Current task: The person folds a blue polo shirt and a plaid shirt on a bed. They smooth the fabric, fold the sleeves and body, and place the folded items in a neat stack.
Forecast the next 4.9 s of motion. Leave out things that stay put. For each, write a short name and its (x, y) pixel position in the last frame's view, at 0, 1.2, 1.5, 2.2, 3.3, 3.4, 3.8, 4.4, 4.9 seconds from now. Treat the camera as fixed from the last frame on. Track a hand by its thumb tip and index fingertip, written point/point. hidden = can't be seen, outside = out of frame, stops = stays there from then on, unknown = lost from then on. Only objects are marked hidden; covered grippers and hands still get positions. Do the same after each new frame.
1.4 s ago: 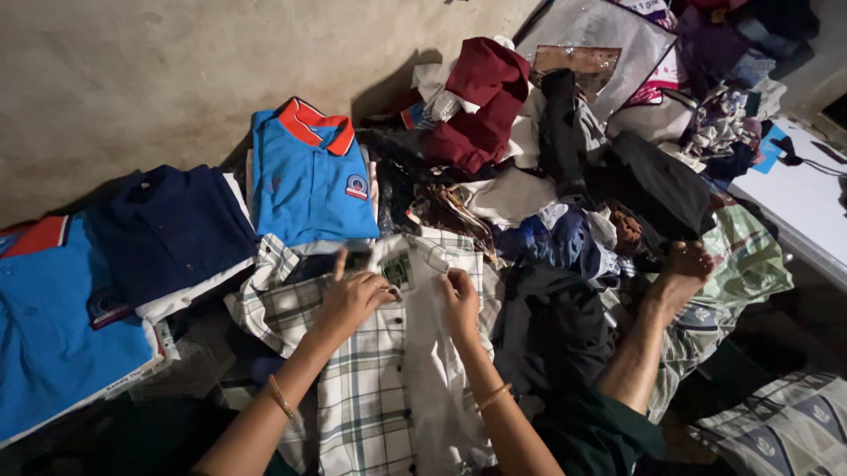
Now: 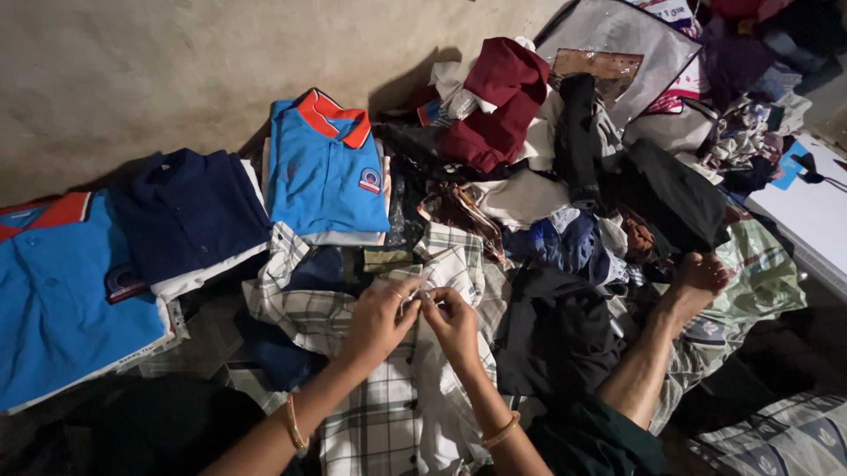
white and green plaid shirt: (404, 377) (408, 375) (410, 374) (412, 377) (409, 376) (409, 375) (408, 377) (400, 377) (387, 376)
left hand: (418, 305)/(416, 283) (415, 305)/(408, 269) (415, 309)/(412, 273) (413, 312)/(425, 276) (410, 312)/(430, 289) (407, 309)/(426, 290) (405, 315)/(417, 299) (402, 297)/(391, 284) (363, 303)/(346, 279)
right hand: (427, 303)/(428, 299) (428, 305)/(423, 302) (430, 306)/(427, 301) (426, 308)/(420, 306) (421, 314)/(430, 304) (420, 316)/(426, 303) (423, 316)/(425, 306) (408, 327)/(406, 319) (433, 272)/(434, 259)

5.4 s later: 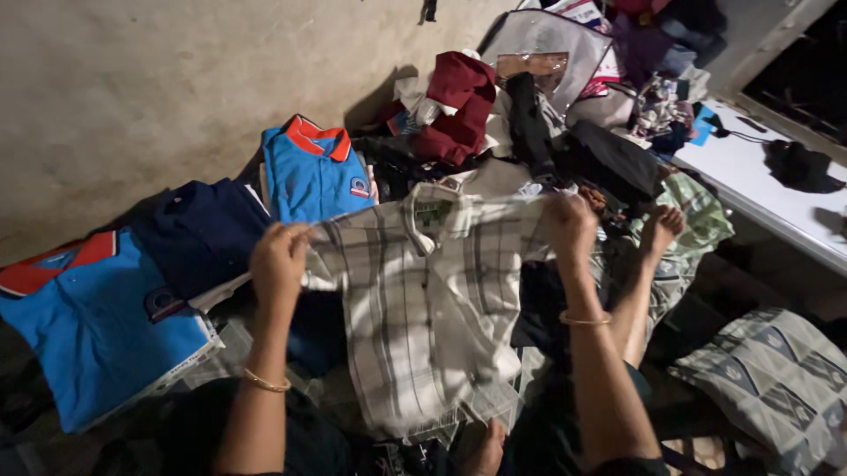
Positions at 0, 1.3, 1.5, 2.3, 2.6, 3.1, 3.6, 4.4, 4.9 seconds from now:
white and green plaid shirt: (426, 297) (444, 321) (443, 325) (444, 324) (445, 328) (442, 324) (441, 325) (440, 329) (452, 327)
left hand: (310, 234)/(307, 228) (318, 263)/(311, 249) (313, 263)/(299, 246) (252, 267)/(250, 251) (313, 263)/(298, 235) (331, 267)/(312, 231) (337, 298)/(318, 273) (375, 295)/(361, 274) (447, 332)/(445, 316)
right hand: (545, 206)/(549, 203) (542, 303)/(559, 293) (532, 328)/(553, 312) (527, 303)/(532, 291) (476, 306)/(476, 302) (474, 306)/(473, 303) (471, 305)/(472, 303) (476, 310)/(477, 303) (474, 316)/(483, 316)

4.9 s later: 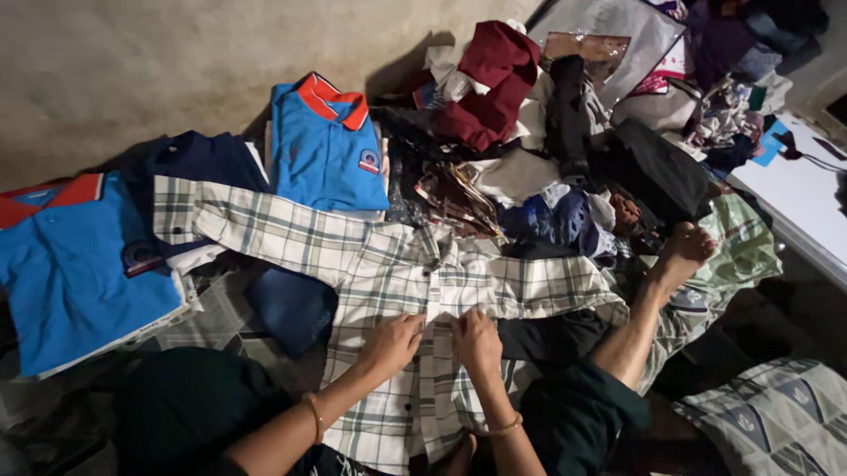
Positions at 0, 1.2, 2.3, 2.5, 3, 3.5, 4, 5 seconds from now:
left hand: (419, 336)/(421, 318) (442, 246)/(439, 239) (414, 320)/(414, 305) (414, 317)/(411, 306) (417, 316)/(412, 311) stops
right hand: (453, 323)/(462, 324) (439, 318)/(441, 311) (428, 316)/(434, 313) (425, 317)/(430, 318) (426, 322)/(431, 319) (430, 326)/(441, 326) (428, 327)/(436, 326) (432, 320)/(435, 312)

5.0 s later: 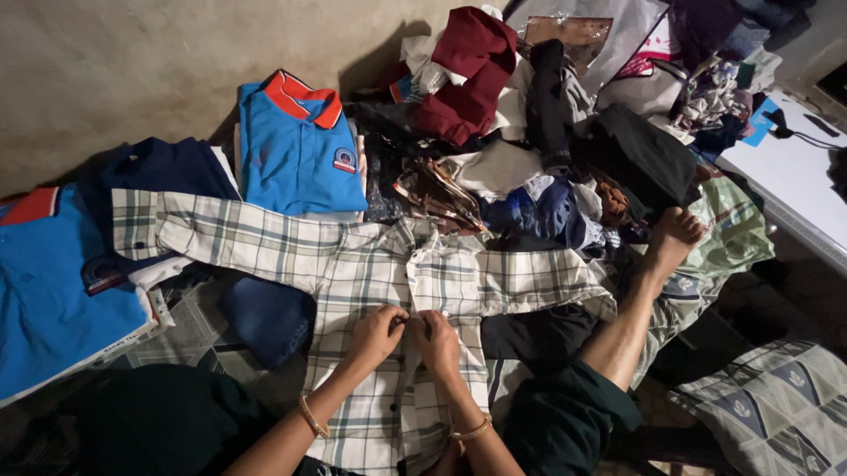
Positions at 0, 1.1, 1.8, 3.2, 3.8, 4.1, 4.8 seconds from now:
left hand: (404, 324)/(403, 314) (405, 322)/(406, 314) (407, 329)/(407, 324) (396, 339)/(395, 330) (400, 339)/(402, 333) (403, 338)/(404, 333) (400, 335)/(397, 328)
right hand: (416, 322)/(420, 314) (424, 320)/(422, 318) (417, 333)/(423, 331) (396, 301)/(411, 279) (409, 341)/(415, 337) (413, 338)/(412, 339) (408, 339)/(406, 338)

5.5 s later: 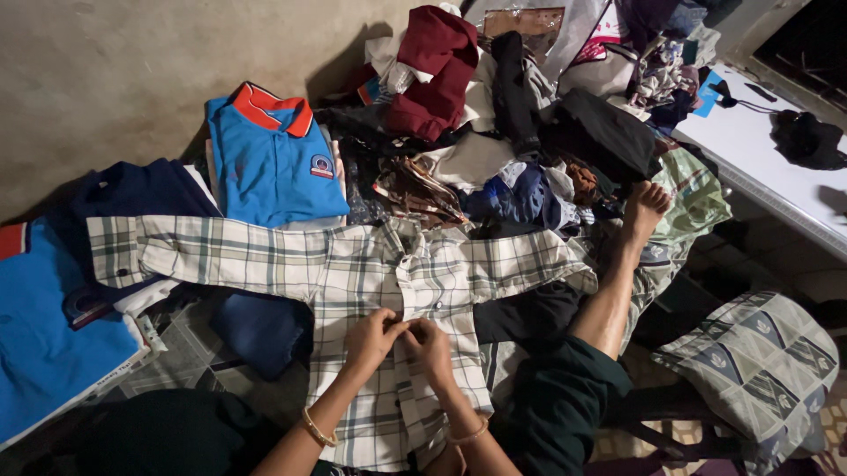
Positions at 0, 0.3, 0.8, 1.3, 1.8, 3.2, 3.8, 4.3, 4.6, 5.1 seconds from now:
white and green plaid shirt: (401, 328) (399, 327) (398, 327) (397, 327) (397, 326) (396, 326) (394, 274) (390, 293) stops
left hand: (407, 323)/(393, 318) (400, 320)/(393, 316) (396, 321)/(393, 316) (394, 326)/(387, 322) (394, 324)/(385, 321) (315, 239)/(298, 221) (331, 182)/(309, 145) (367, 412)/(361, 396) (368, 365)/(376, 352) (369, 361)/(374, 346)
right hand: (405, 330)/(407, 327) (400, 332)/(406, 324) (400, 331)/(406, 325) (402, 331)/(407, 325) (404, 327)/(403, 324) (467, 250)/(470, 235) (489, 204)/(507, 187) (389, 377)/(395, 373) (385, 356)/(394, 350) (390, 354)/(395, 344)

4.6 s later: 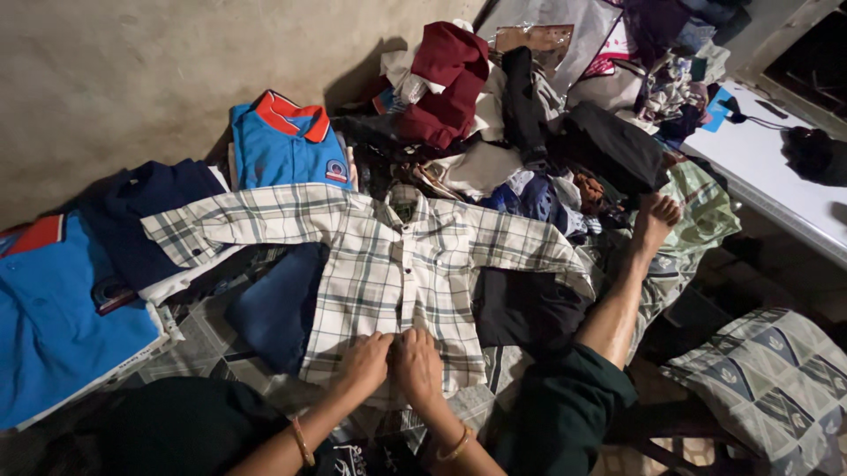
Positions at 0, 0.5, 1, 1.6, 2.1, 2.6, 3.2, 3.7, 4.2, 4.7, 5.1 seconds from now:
left hand: (380, 354)/(388, 341) (381, 350)/(386, 336) (388, 354)/(394, 343) (399, 352)/(397, 344) (399, 350)/(396, 345) (393, 347)/(394, 338) (390, 341)/(391, 335) (389, 336)/(390, 328) (400, 341)/(392, 322) (461, 228)/(458, 218) (470, 213)/(468, 205)
right hand: (396, 344)/(406, 339) (401, 343)/(406, 334) (414, 344)/(421, 346) (407, 346)/(416, 342) (405, 347)/(409, 346) (407, 349)/(407, 344) (400, 347)/(406, 341) (397, 340)/(399, 331) (407, 340)/(410, 333) (465, 316)/(474, 304) (610, 202)/(623, 192)

